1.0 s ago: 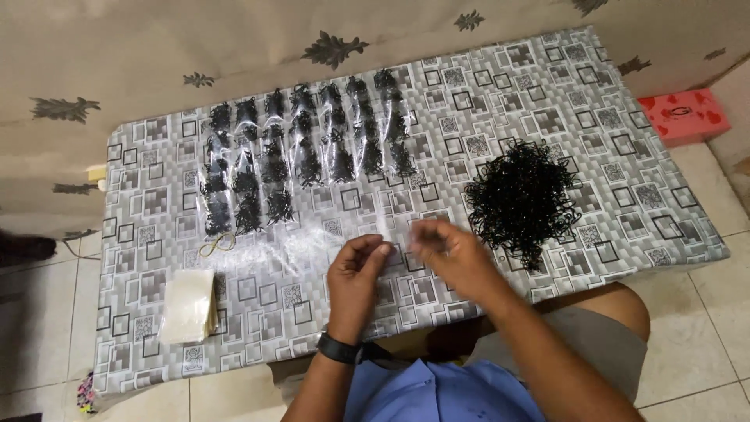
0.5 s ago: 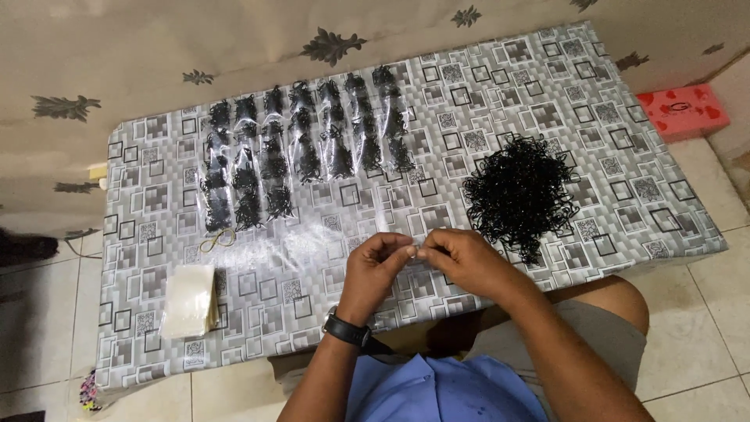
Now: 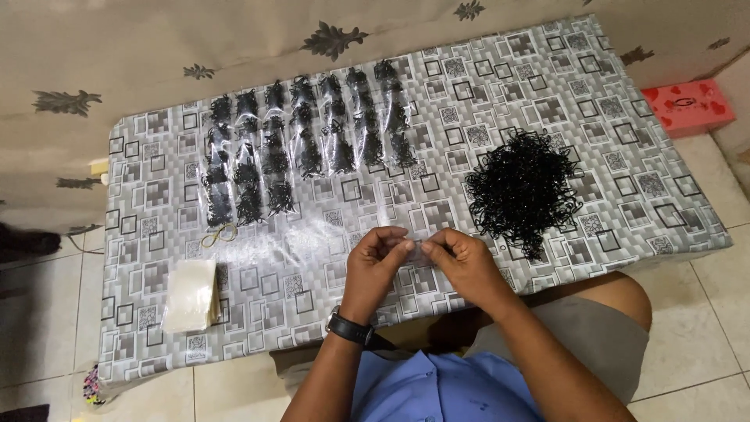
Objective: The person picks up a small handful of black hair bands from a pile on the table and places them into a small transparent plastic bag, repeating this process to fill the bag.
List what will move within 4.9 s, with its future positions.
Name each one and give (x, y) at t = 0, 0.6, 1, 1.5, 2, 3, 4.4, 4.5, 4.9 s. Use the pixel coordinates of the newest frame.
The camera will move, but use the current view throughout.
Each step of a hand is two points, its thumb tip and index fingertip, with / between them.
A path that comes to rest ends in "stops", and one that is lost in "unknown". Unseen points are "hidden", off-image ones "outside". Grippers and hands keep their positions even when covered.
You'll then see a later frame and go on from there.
small transparent plastic bag: (416, 251) (416, 247) (417, 245) (420, 248) (414, 244) (424, 247) (428, 250) (427, 250) (382, 229)
left hand: (412, 243)/(405, 231) (412, 246)/(402, 222) (408, 241)/(395, 223) (412, 246)/(399, 228) (419, 251)/(399, 221) (409, 248)/(416, 225) (429, 267)/(429, 224) (427, 258)/(426, 220) (401, 232)/(379, 195)
right hand: (424, 245)/(420, 253) (429, 239)/(427, 247) (430, 244)/(432, 235) (430, 243)/(436, 242) (429, 243)/(428, 241) (444, 252)/(427, 243) (433, 255)/(415, 243) (434, 257)/(416, 238) (500, 202)/(526, 167)

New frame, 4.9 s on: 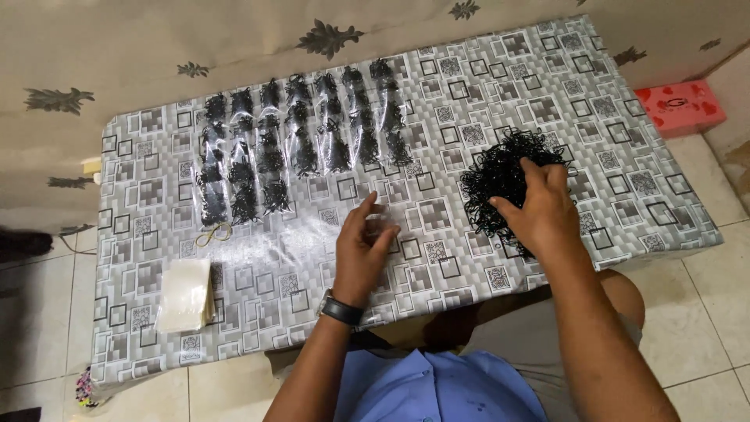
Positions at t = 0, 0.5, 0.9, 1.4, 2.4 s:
small handful of black hair bands: (520, 188) (524, 174) (486, 170) (518, 153) (527, 211)
right hand: (495, 202)/(521, 167) (528, 190)/(520, 176) (481, 183)/(487, 160) (527, 165)/(518, 147) (522, 226)/(528, 196)

